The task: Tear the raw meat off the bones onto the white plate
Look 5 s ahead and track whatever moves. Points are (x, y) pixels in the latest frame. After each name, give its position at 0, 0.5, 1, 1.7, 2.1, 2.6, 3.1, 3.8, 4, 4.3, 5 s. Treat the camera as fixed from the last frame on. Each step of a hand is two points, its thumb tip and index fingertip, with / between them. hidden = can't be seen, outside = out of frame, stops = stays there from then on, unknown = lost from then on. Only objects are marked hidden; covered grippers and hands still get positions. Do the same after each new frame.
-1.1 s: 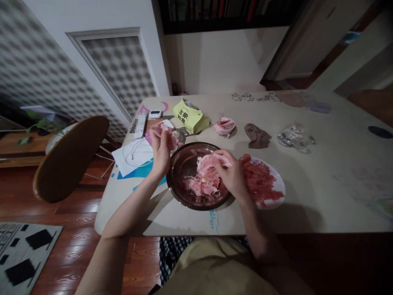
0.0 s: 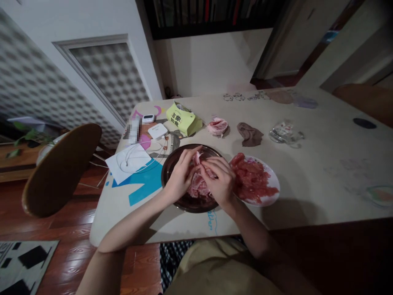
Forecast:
small pink piece of flesh: (198, 159) (198, 161) (203, 169) (204, 169) (202, 169) (205, 170) (199, 166) stops
left hand: (199, 165)/(203, 150) (190, 165)/(200, 168) (197, 183)/(209, 178) (198, 187)/(210, 182) (196, 187)/(208, 181) (195, 181)/(209, 183) (195, 171)/(206, 153) (204, 176)/(209, 156) (202, 174)/(207, 153) stops
right hand: (203, 165)/(198, 164) (204, 167)/(198, 164) (206, 178)/(200, 173) (211, 183)/(203, 179) (209, 183)/(200, 179) (207, 180)/(207, 173) (207, 175)/(201, 169) (208, 172)/(206, 169) (204, 174)/(201, 168) (204, 174)/(199, 169) (208, 167)/(203, 165)

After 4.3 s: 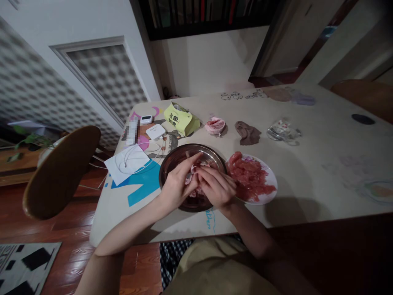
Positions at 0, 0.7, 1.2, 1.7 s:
right hand: (201, 173)/(195, 169) (204, 167)/(199, 165) (203, 168)/(199, 160) (200, 171)/(194, 165)

